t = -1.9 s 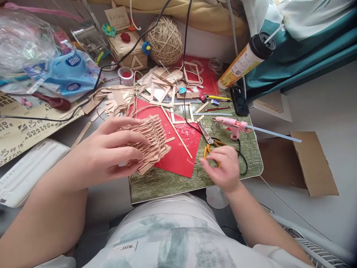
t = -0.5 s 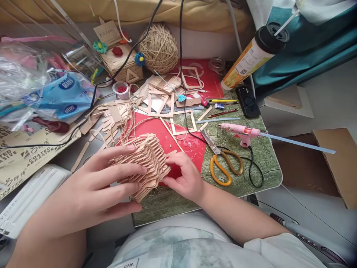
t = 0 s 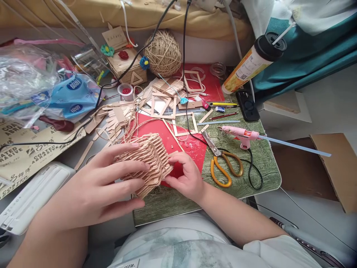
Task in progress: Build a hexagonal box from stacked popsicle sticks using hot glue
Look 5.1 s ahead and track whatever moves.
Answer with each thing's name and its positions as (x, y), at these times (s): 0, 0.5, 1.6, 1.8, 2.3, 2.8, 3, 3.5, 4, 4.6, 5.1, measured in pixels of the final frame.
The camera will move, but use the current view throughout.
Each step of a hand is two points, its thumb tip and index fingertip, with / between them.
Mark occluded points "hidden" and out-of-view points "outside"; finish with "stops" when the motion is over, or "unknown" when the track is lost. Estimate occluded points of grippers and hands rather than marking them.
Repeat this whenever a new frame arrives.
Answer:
stacked popsicle stick box: (147, 164) (147, 162) (147, 162) (147, 161) (146, 163) (147, 163) (146, 162) (145, 159) stops
left hand: (138, 195)/(142, 186) (138, 198)/(135, 188) (121, 192)/(128, 190) (121, 193)/(128, 192) (124, 192)/(127, 190) (122, 191)/(130, 191) (122, 191)/(128, 189) (121, 185)/(128, 183) (119, 182)/(127, 179) stops
right hand: (163, 178)/(169, 162) (163, 178)/(169, 162) (165, 178)/(167, 167) (165, 178)/(166, 169) (165, 178)/(165, 172) (166, 178)/(165, 173) (166, 178)/(166, 171) (165, 175)/(167, 167) (165, 174)/(167, 170) (164, 174)/(166, 171) (164, 174)/(166, 166)

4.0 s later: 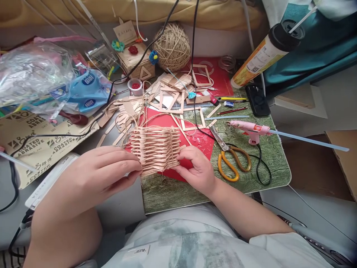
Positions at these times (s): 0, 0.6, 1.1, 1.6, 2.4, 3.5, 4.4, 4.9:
stacked popsicle stick box: (156, 150) (156, 150) (156, 149) (157, 151) (162, 158) (164, 143) stops
loose length of jute twine: (133, 121) (133, 121) (133, 121) (133, 121) (133, 121) (138, 142) (122, 145) (121, 163)
left hand: (133, 171)/(141, 168) (135, 171)/(141, 169) (134, 171)/(140, 169) (136, 173)/(140, 171) (149, 179)/(153, 146) (139, 157)/(140, 151) (132, 157)/(132, 148) (131, 181)/(133, 167)
right hand: (174, 165)/(177, 161) (174, 166)/(176, 162) (173, 166)/(176, 157) (172, 169)/(176, 160) (186, 166)/(183, 161) (181, 192)/(174, 190) (257, 187)/(246, 180) (214, 197)/(208, 192)

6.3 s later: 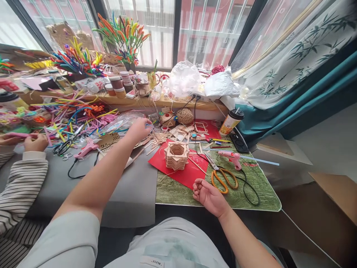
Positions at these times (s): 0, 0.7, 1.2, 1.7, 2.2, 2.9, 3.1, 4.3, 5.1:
stacked popsicle stick box: (177, 155) (177, 155) (178, 156) (178, 158) (173, 158) (173, 156) (173, 156) (167, 158) (171, 159)
loose length of jute twine: (152, 134) (157, 141) (148, 146) stops
left hand: (151, 130)/(152, 125) (155, 152)/(158, 151) (164, 154)/(164, 152) (162, 152)/(164, 153) (159, 141)/(160, 142) (170, 165)/(180, 143) (170, 162)/(182, 145) (151, 164)/(148, 158) (168, 169)/(164, 159)
right hand: (202, 182)/(197, 183) (190, 169)/(190, 159) (184, 166)/(186, 157) (185, 157)/(184, 158) (179, 163)/(182, 156) (181, 171)/(177, 163) (181, 172)/(178, 164) (184, 167)/(181, 161) (175, 175)/(179, 160)

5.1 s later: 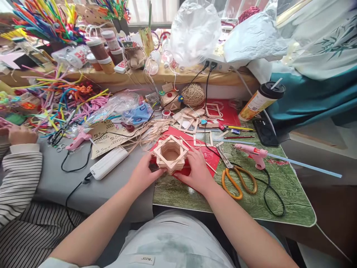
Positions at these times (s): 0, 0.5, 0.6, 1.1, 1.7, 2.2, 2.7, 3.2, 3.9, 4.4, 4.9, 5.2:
stacked popsicle stick box: (171, 154) (179, 146) (180, 147) (180, 148) (171, 151) (168, 153) (168, 153) (179, 148) stops
left hand: (166, 168)/(162, 154) (168, 160)/(169, 142) (166, 162)/(166, 144) (165, 163)/(164, 165) (166, 163)/(166, 163) (165, 162)/(166, 163) (166, 161)/(168, 158) (172, 164)/(168, 154) (173, 163)/(170, 156) (173, 162)/(171, 157) (174, 162)/(171, 156) (166, 164)/(162, 161)
right hand: (175, 174)/(181, 156) (182, 161)/(188, 149) (183, 160)/(189, 149) (186, 162)/(194, 156) (173, 152)/(169, 138) (163, 159)/(160, 153) (162, 156)/(158, 145) (187, 166)/(193, 157) (179, 163)/(192, 146) (178, 163)/(192, 147) (179, 162)/(192, 146) (182, 161)/(195, 146)

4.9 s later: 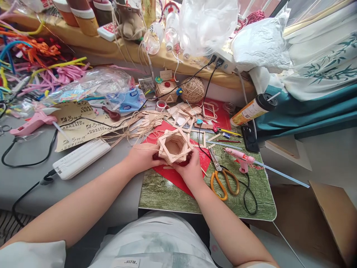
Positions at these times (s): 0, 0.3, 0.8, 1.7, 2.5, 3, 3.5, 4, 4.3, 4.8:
stacked popsicle stick box: (175, 147) (174, 147) (175, 145) (175, 145) (175, 145) (175, 145) (173, 146) (173, 146) (177, 160) (170, 161)
loose length of jute twine: (135, 129) (135, 129) (135, 129) (135, 129) (135, 129) (135, 129) (135, 129) (135, 129) (143, 133) (135, 133)
left hand: (166, 162)/(163, 154) (157, 163)/(152, 159) (153, 165)/(149, 168) (152, 173)/(145, 177) (153, 152)/(153, 149) (140, 138)/(144, 136) (147, 161)/(146, 163) (150, 148)/(156, 143) (153, 139)/(160, 133) (162, 158)/(166, 156)
right hand: (171, 163)/(187, 146) (175, 162)/(191, 147) (163, 180)/(159, 174) (166, 178)/(161, 167) (168, 179)/(162, 176) (169, 178)/(164, 176) (171, 161)/(201, 138) (170, 159)/(198, 138) (172, 174)/(202, 152) (181, 146)/(172, 142)

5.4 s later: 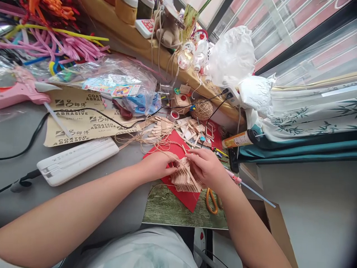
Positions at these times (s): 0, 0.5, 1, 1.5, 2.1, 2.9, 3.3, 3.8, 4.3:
stacked popsicle stick box: (186, 175) (191, 175) (187, 175) (189, 175) (191, 176) (189, 177) (189, 176) (194, 174) (197, 174)
loose length of jute twine: (149, 138) (153, 134) (152, 138) (151, 137) (153, 137) (152, 138) (152, 137) (157, 138) (157, 140)
left hand: (177, 169)/(180, 167) (180, 170)/(180, 170) (180, 169)/(179, 169) (181, 174)/(180, 173) (182, 175)/(181, 173) (179, 176)/(178, 172) (179, 176)/(178, 174) (181, 176)/(189, 165) (182, 173)/(190, 161)
right hand: (194, 162)/(185, 158) (197, 163)/(193, 163) (196, 164)/(192, 164) (194, 167)/(188, 166) (195, 167)/(192, 169) (194, 164)/(190, 165) (188, 173)/(189, 175) (199, 164)/(196, 160) (200, 162)/(195, 154)

